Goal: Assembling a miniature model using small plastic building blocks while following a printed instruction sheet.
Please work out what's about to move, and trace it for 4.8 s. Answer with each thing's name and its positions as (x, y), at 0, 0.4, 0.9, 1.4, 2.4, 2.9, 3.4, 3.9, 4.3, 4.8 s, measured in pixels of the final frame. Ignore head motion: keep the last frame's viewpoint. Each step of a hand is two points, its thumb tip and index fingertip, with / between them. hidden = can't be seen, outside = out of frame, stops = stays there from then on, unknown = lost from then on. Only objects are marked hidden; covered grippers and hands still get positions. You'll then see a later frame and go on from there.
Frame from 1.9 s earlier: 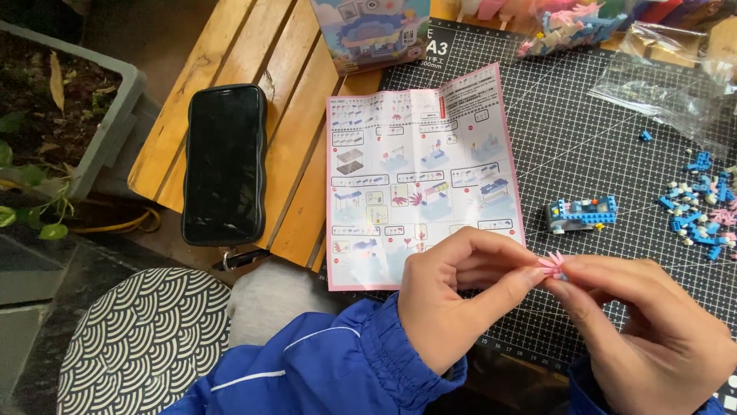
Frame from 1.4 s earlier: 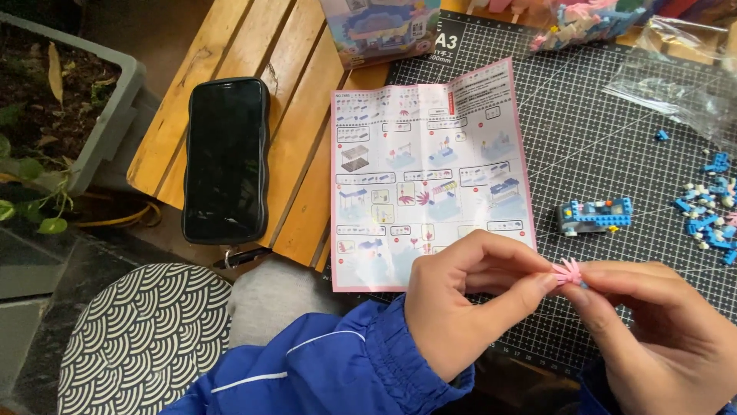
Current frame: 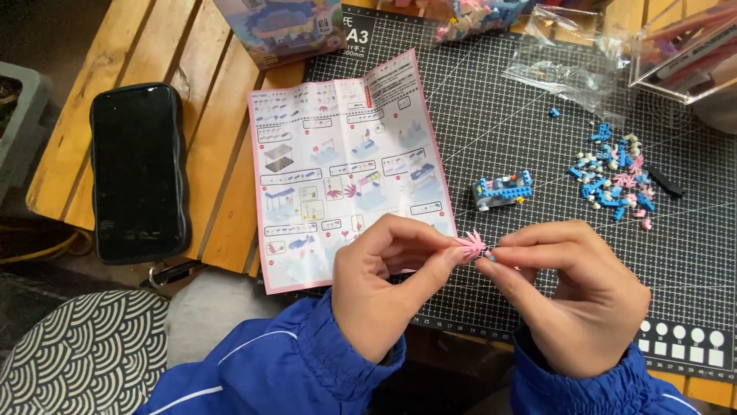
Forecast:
pink spiky leaf piece with blue connector: (473, 246) (475, 246) (471, 245) (471, 244) (473, 243) (477, 243) (477, 243) (478, 244) (483, 240) (491, 244)
left hand: (462, 255)/(449, 248) (464, 256)/(460, 249) (458, 259)/(453, 247) (455, 263)/(450, 260) (461, 261)/(444, 265) (464, 271)/(454, 276) (464, 268)/(445, 278) (466, 266)/(449, 276) (469, 267)/(455, 272) (428, 278)/(398, 228)
right hand: (478, 261)/(501, 253) (474, 259)/(495, 248) (475, 253)/(484, 241) (476, 249)/(483, 237) (475, 248)/(490, 240) (481, 244)/(490, 242) (478, 246)/(488, 238) (479, 250)/(491, 239) (493, 252)/(496, 236) (498, 254)/(500, 231)

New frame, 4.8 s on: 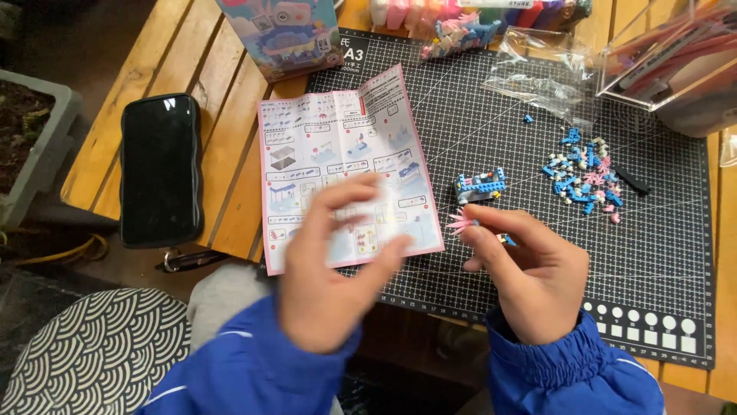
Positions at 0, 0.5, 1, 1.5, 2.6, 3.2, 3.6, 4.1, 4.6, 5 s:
pink spiky leaf piece with blue connector: (463, 222) (466, 226) (457, 218) (456, 224) (514, 239) (516, 241) (502, 236) (479, 231) (478, 222) (475, 220)
pink-bordered instruction sheet: (346, 173) (350, 173) (342, 173) (347, 154) (425, 211) (426, 213) (412, 203) (399, 192) (344, 181) (352, 174)
left hand: (403, 243)/(377, 199) (311, 228)/(261, 183) (290, 212)/(243, 174) (275, 218)/(226, 187) (315, 287)/(309, 207) (316, 293)/(311, 210) (316, 286)/(303, 200) (318, 267)/(298, 186) (304, 218)/(271, 164) (322, 210)/(275, 157)
right hand: (468, 230)/(471, 211) (479, 230)/(469, 210) (464, 232)/(468, 220) (465, 232)/(470, 224) (518, 242)/(515, 235) (522, 244)/(517, 237) (505, 253)/(517, 233) (482, 240)/(499, 234) (485, 231)/(494, 224) (483, 228)/(492, 219)

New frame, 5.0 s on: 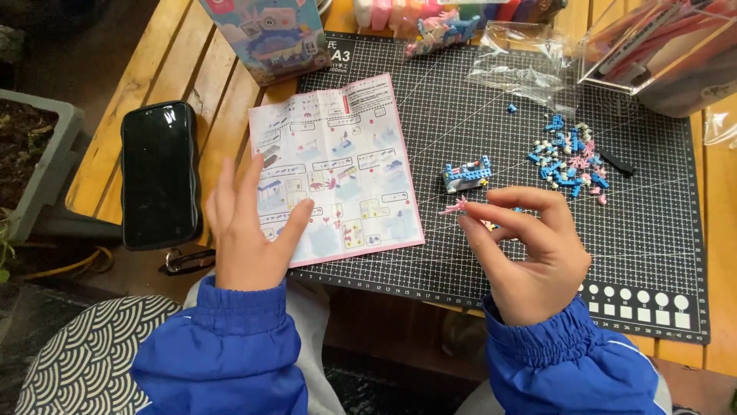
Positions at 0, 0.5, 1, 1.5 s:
pink spiky leaf piece with blue connector: (456, 207) (439, 217) stops
left hand: (307, 206)/(259, 157) (432, 224)/(443, 210) (431, 231)/(441, 209) (429, 235)/(439, 210)
right hand: (465, 215)/(472, 206) (449, 225)/(456, 213) stops

